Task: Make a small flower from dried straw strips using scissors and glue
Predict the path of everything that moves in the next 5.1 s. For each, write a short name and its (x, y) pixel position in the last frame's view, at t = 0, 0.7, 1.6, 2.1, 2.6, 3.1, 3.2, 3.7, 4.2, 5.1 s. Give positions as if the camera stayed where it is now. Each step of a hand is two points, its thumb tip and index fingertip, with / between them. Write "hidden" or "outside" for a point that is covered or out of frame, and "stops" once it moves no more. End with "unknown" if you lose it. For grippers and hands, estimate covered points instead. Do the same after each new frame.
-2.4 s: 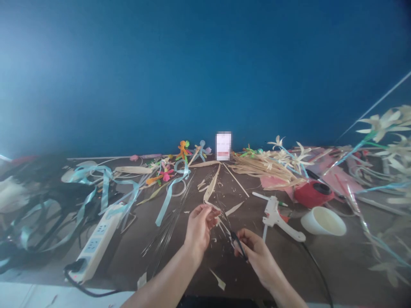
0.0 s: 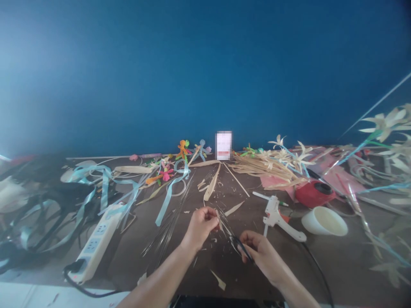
black-handled scissors: (236, 240) (250, 242) (239, 227) (237, 225) (239, 221) (239, 221) (239, 221) (238, 239) (236, 241) (237, 243)
small straw petal: (217, 216) hidden (209, 206) (209, 206) (209, 206) (209, 206) (209, 206) hidden hidden hidden
small straw petal: hidden hidden (223, 213) (225, 216) (226, 221) (226, 218) (226, 218) (214, 208) stops
left hand: (220, 221)/(219, 219) (210, 204)/(213, 202) (227, 215)/(225, 213) (227, 218)/(225, 215) (224, 215)/(225, 218) (230, 224)/(228, 226) (230, 224)/(227, 226) (217, 214)/(216, 216) (218, 213)/(216, 216) (218, 211)/(217, 216)
right hand: (237, 244)/(243, 250) (246, 236)/(250, 244) (232, 230)/(240, 225) (230, 226)/(237, 223) (230, 229)/(238, 224) (233, 226)/(240, 224) (232, 226)/(239, 225) (239, 249)/(246, 247) (240, 252)/(246, 252) (242, 251)/(248, 253)

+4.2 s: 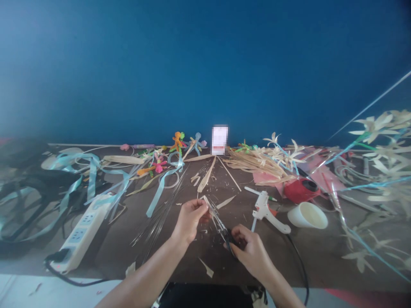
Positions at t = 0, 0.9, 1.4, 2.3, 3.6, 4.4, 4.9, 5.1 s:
black-handled scissors: (225, 233) (227, 234) (227, 233) (229, 235) (230, 235) (229, 230) (220, 225) (221, 225)
small straw petal: (205, 201) (205, 200) (206, 200) (206, 201) (209, 206) (210, 210) (205, 205) (202, 203)
left hand: (210, 206)/(208, 209) (210, 204)/(209, 208) (211, 205)/(210, 210) (207, 201)/(208, 204) (210, 203)/(211, 208) (209, 203)/(209, 207) (203, 202)/(200, 203) (198, 200)/(196, 197)
right hand: (229, 243)/(235, 243) (231, 242)/(236, 243) (231, 242)/(236, 242) (232, 244)/(236, 244) (233, 243)/(236, 243) (234, 237)/(237, 236) (231, 237)/(231, 228) (230, 238)/(232, 228)

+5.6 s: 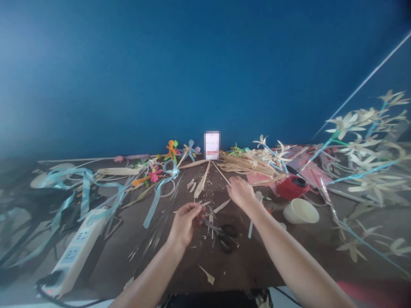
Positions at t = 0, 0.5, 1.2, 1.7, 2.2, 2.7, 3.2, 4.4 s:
wooden stick: (223, 175) (226, 184) (205, 200) (210, 201) (207, 198) (204, 202) (215, 193) (203, 202)
small straw petal: (204, 204) (203, 203) (211, 212) (213, 218) (210, 204) (213, 214) (210, 208) (209, 212)
left hand: (201, 206)/(200, 207) (201, 206)/(200, 207) (213, 212)/(212, 217) (211, 220)/(209, 224) (207, 210)/(204, 215) (212, 220)/(210, 222) (209, 216)/(206, 216) (205, 213)/(204, 217)
right hand: (230, 186)/(230, 184) (235, 196)/(235, 196) (214, 207)/(218, 218) (221, 212)/(224, 225) (216, 209)/(218, 218) (215, 211)/(223, 221) (214, 211)/(214, 211) (211, 214)/(210, 224)

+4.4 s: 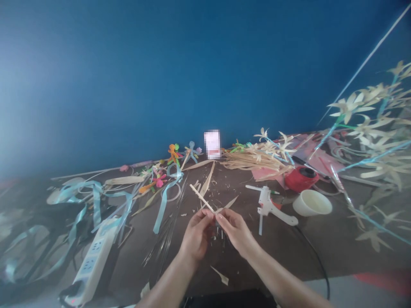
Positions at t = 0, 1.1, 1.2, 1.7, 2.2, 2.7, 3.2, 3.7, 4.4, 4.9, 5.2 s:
wooden stick: (207, 204) (220, 201) (217, 202) (223, 199) (234, 203) (233, 203) (229, 203) (219, 198) (207, 221) (233, 186) (205, 209)
small straw petal: (203, 206) (203, 206) (203, 206) (203, 206) (203, 206) (203, 206) (206, 209) (217, 218) (219, 221) (209, 214) (213, 215)
small straw petal: (215, 213) (210, 217) (213, 218) (213, 220) (195, 186) hidden hidden hidden hidden hidden hidden
left hand: (212, 214)/(211, 219) (209, 221)/(207, 225) (210, 223)/(209, 226) (209, 223)/(207, 224) (194, 190)/(196, 189) (201, 210)/(201, 209) (202, 210)/(203, 212) (217, 222)/(216, 227) (218, 231)/(218, 237) (206, 221)/(206, 229) (210, 223)/(211, 227)
right hand: (218, 216)/(218, 225) (222, 216)/(222, 216) (217, 218)/(218, 221) (221, 214)/(227, 219) (232, 217)/(236, 224) (232, 219)/(237, 225) (226, 218)/(225, 217) (222, 210)/(222, 219) (219, 226)/(227, 244) (243, 195)/(241, 207) (220, 221)/(217, 228)

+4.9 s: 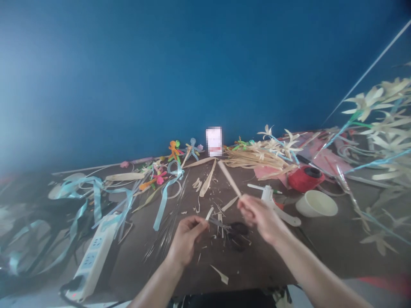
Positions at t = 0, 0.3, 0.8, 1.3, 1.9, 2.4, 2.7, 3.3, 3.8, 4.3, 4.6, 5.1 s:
wooden stick: (234, 186) (206, 208) (218, 197) (223, 198) (217, 205) (204, 213) (205, 215) (217, 197) (235, 198) (245, 208) (246, 203) (253, 198)
small straw petal: (209, 214) (214, 215) (219, 223) (216, 224) (218, 223) (219, 217) (219, 221) (216, 223) (217, 223) (200, 183) hidden hidden
left hand: (207, 221)/(207, 228) (210, 223)/(211, 226) (216, 229)/(215, 232) (221, 228)/(220, 217) (219, 229)/(218, 227) (216, 221)/(216, 226) (217, 226)/(216, 230) (214, 227)/(213, 230) (212, 227)/(210, 228) (198, 182)/(201, 179) (205, 192)/(207, 181) (210, 202)/(212, 195)
right hand: (245, 195)/(243, 207) (220, 221)/(218, 228) (230, 204)/(234, 222) (220, 222)/(221, 224) (222, 226)/(222, 229) (220, 220)/(222, 231) (217, 221)/(225, 242) (217, 220)/(219, 221) (232, 216)/(236, 224) (246, 229)/(243, 220) (248, 224)/(244, 204) (255, 228)/(248, 210)

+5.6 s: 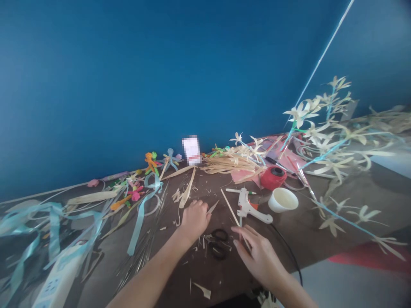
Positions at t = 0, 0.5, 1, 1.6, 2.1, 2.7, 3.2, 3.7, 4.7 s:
wooden stick: (236, 220) (258, 215) (278, 223) (263, 194) hidden hidden (271, 225) stops
pointed straw leaf piece: (212, 208) (209, 200) (208, 204) stops
long yellowish straw strip: (120, 222) (120, 222) (120, 222) (120, 222) (120, 222) (124, 219) (147, 219) (180, 223) (188, 237)
left hand: (210, 214)/(207, 212) (206, 206)/(206, 200) (196, 234)/(198, 227) (187, 246)/(190, 236) (161, 237)/(166, 232) (125, 225)/(124, 218) (142, 218)/(144, 213) (187, 224)/(188, 221) (195, 237)/(194, 230)
right hand: (239, 240)/(231, 230) (255, 241)/(253, 224) (291, 243)/(281, 233) (267, 210)/(259, 202) (251, 200)/(247, 194) (242, 193)/(244, 196) (191, 230)/(186, 227) (189, 228)/(192, 232) (195, 237)/(200, 240)

